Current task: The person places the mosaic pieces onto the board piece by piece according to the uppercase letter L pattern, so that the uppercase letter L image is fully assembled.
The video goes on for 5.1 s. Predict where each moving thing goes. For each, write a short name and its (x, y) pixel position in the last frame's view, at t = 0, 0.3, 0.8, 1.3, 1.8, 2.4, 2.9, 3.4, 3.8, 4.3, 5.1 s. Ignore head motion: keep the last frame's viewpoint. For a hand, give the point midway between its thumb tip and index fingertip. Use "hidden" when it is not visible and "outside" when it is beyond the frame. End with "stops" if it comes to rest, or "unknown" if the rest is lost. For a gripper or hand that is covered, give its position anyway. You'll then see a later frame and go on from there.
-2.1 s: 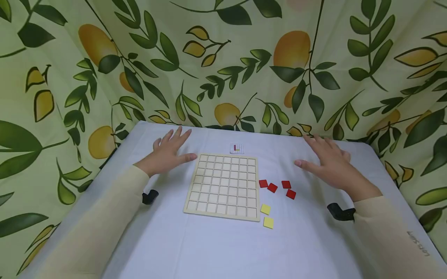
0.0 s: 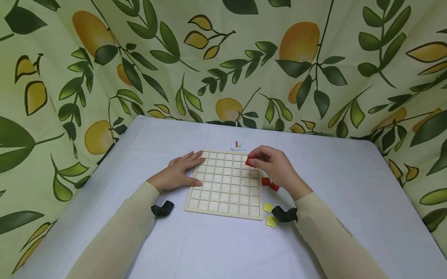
red square tile: (250, 162) (235, 155) (221, 159) stops
red square tile: (265, 181) (265, 181) (265, 181) (265, 181) (265, 181) (265, 181) (265, 181) (265, 181) (268, 180) (267, 170) (231, 162)
right hand: (252, 161) (237, 152) (223, 158) (220, 161) (226, 145) (260, 140) (278, 158) (269, 182) (271, 181) (270, 171) (234, 160)

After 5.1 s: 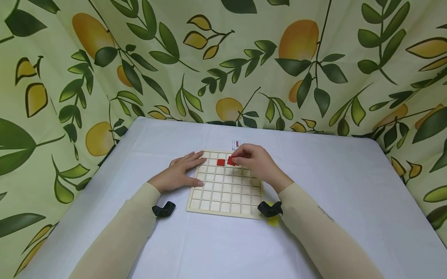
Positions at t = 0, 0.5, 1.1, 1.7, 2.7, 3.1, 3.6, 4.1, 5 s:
red square tile: (232, 161) (220, 169) stops
red square tile: (279, 184) (279, 184) (279, 184) (279, 184) (279, 184) (277, 184) (280, 182) (280, 177) (246, 169)
right hand: (235, 160) (222, 167) (220, 162) (245, 141) (284, 167) (279, 182) (280, 183) (282, 177) (249, 167)

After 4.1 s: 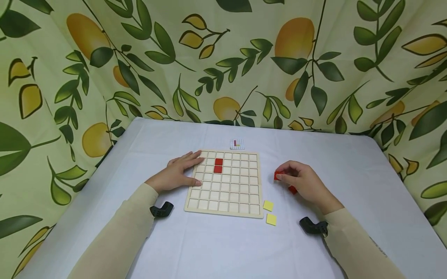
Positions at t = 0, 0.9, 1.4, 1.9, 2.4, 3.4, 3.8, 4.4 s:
red square tile: (277, 176) (244, 168) (225, 169) (216, 176) stops
right hand: (280, 176) (246, 167) (226, 167) (219, 175) (217, 171) (278, 151) (300, 159) (295, 183)

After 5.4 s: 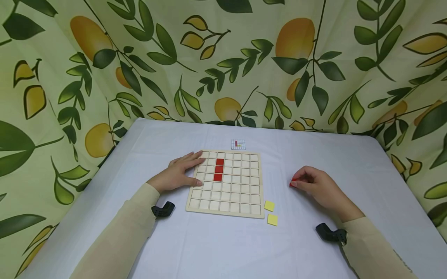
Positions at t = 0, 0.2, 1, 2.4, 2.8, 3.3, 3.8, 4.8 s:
red square tile: (293, 183) (289, 182) (243, 179) (216, 186) stops
yellow square tile: (269, 205) (269, 205) (269, 205) (269, 205) (269, 205) (269, 205) (269, 205) (269, 193)
right hand: (297, 184) (291, 182) (246, 178) (218, 177) (242, 159) (273, 166) (270, 194) (271, 195)

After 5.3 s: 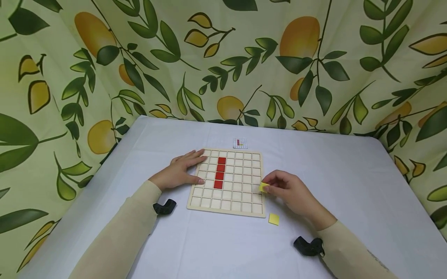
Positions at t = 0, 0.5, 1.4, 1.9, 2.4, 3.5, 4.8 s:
yellow square tile: (264, 188) (242, 180) (228, 185) stops
yellow square tile: (274, 219) (274, 219) (274, 219) (274, 219) (274, 219) (274, 218) (251, 187)
right hand: (266, 188) (245, 179) (230, 184) (236, 166) (260, 161) (275, 218) (253, 187)

